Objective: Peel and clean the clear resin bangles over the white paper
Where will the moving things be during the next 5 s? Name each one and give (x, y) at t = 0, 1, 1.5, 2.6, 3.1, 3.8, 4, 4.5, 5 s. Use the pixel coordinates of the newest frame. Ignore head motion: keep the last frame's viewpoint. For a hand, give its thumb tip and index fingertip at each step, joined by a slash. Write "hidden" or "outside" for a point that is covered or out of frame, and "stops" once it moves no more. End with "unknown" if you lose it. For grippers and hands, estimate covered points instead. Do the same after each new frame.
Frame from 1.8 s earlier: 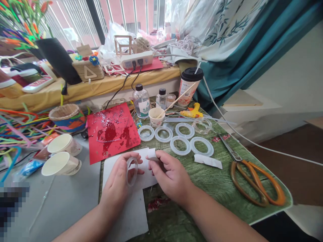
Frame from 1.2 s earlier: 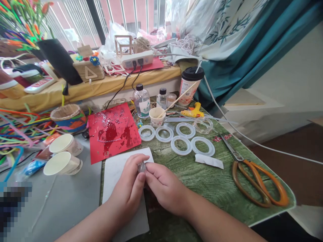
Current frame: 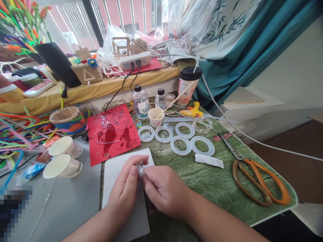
clear resin bangle: (140, 171) (142, 169) (144, 172) (139, 168) (138, 170) (132, 165) (135, 166) (133, 169) (134, 169)
small white sandpaper strip: (142, 171) (145, 166) hidden (139, 174) (139, 174) (132, 169) (138, 158) stops
left hand: (133, 164)/(145, 159) (139, 166)/(148, 160) (145, 173)/(149, 157) (135, 167)/(145, 155) (134, 168)/(144, 154) (126, 160)/(139, 153) (127, 159)/(140, 154) stops
right hand: (143, 179)/(151, 189) (145, 175)/(151, 187) (145, 166)/(147, 178) (143, 174)/(147, 188) (140, 178)/(144, 190) (133, 179)/(133, 187) (135, 173)/(136, 183) (134, 176)/(135, 184) (135, 176)/(135, 184)

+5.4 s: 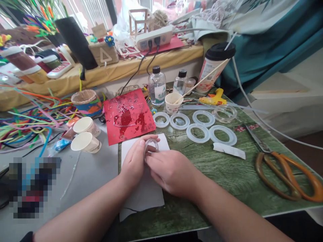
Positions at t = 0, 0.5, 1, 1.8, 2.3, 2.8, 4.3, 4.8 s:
small white sandpaper strip: (154, 144) (154, 148) (155, 148) (157, 144) (152, 153) (155, 148) (155, 147) (155, 143)
left hand: (145, 137)/(157, 139) (149, 143)/(160, 136) (154, 149)/(160, 136) (151, 141)/(158, 139) (149, 138)/(158, 140) (145, 135)/(159, 137) (149, 142)/(155, 138) (147, 139)/(154, 139)
right hand: (148, 165)/(144, 165) (152, 151)/(161, 165) (157, 155)/(164, 165) (158, 154)/(161, 166) (156, 158)/(153, 165) (157, 154)/(162, 165) (157, 159)/(158, 169) (156, 156)/(158, 167)

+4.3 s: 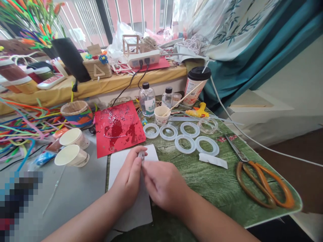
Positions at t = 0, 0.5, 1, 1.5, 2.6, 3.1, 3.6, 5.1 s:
left hand: (138, 155)/(144, 151) (136, 152)/(144, 151) (137, 149)/(149, 151) (143, 159)/(149, 150) (139, 156)/(146, 150) (138, 156)/(145, 150) (137, 151)/(145, 150) (135, 153)/(150, 147)
right hand: (145, 173)/(145, 183) (144, 170)/(145, 182) (145, 166)/(150, 178) (147, 159)/(150, 173) (145, 171)/(148, 182) (147, 170)/(148, 181) (145, 170)/(146, 181) (145, 156)/(144, 172)

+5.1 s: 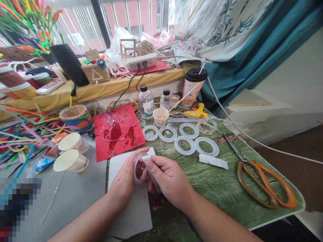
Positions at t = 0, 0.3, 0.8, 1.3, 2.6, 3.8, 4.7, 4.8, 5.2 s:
clear resin bangle: (141, 167) (136, 166) (145, 165) (140, 163) (142, 163) (140, 168) (147, 166) stops
small white sandpaper strip: (147, 159) (148, 155) (147, 162) (141, 172) (143, 172) (150, 154) (150, 158) (150, 159) (150, 162)
left hand: (134, 156)/(149, 150) (126, 155)/(142, 149) (142, 164)/(151, 155) (137, 158)/(144, 151) (141, 162)/(148, 153) (134, 153)/(145, 152) (144, 165)/(151, 153) (145, 166)/(151, 152) (145, 167)/(152, 151)
right hand: (145, 160)/(143, 176) (144, 159)/(145, 172) (145, 170)/(150, 183) (143, 178)/(145, 188) (145, 176)/(149, 186) (149, 162)/(149, 173) (149, 159)/(150, 171) (149, 159)/(151, 172) (146, 161)/(149, 176)

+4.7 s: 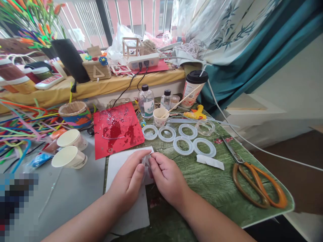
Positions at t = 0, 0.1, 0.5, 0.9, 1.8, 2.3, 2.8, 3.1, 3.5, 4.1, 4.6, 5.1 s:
clear resin bangle: (146, 164) (146, 164) (146, 164) (146, 163) (141, 161) (141, 160) (143, 162) (141, 162) (140, 163) (139, 162) (142, 159) (143, 159)
small white sandpaper strip: (149, 157) (150, 158) (150, 160) (147, 162) (144, 167) (144, 166) (144, 165) (143, 172) (145, 164) (144, 161) (143, 158) (148, 153)
left hand: (143, 163)/(150, 151) (144, 164)/(151, 151) (145, 165)/(152, 150) (143, 165)/(150, 148) (140, 158)/(147, 147) (139, 157)/(147, 148) (140, 158)/(148, 150) (138, 157)/(147, 150) (138, 159)/(146, 151) (136, 160)/(145, 150) (138, 157)/(146, 149) (139, 158)/(146, 149)
right hand: (149, 158)/(149, 170) (148, 157)/(150, 171) (145, 160)/(149, 174) (147, 169)/(154, 181) (146, 168)/(149, 178) (144, 172)/(148, 182) (144, 171)/(148, 181) (144, 173)/(149, 183) (145, 167)/(147, 180) (142, 174)/(144, 183) (142, 170)/(143, 180) (144, 168)/(145, 177)

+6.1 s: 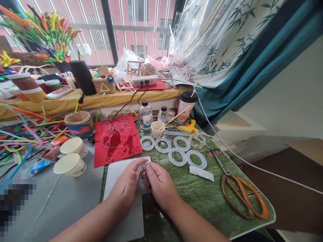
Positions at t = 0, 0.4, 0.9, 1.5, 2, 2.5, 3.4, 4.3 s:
clear resin bangle: (141, 174) (141, 173) (143, 169) (140, 174) (141, 170) (135, 176) (145, 177) (150, 167)
small white sandpaper strip: (147, 163) (141, 179) (147, 165) (147, 165) (147, 164) (147, 167) (153, 167) (158, 160)
right hand: (146, 165)/(145, 177) (142, 182)/(145, 193) (145, 176)/(148, 187) (142, 181)/(146, 191) (143, 176)/(146, 188) (145, 173)/(144, 185) (144, 167)/(146, 171) (155, 155)/(154, 163)

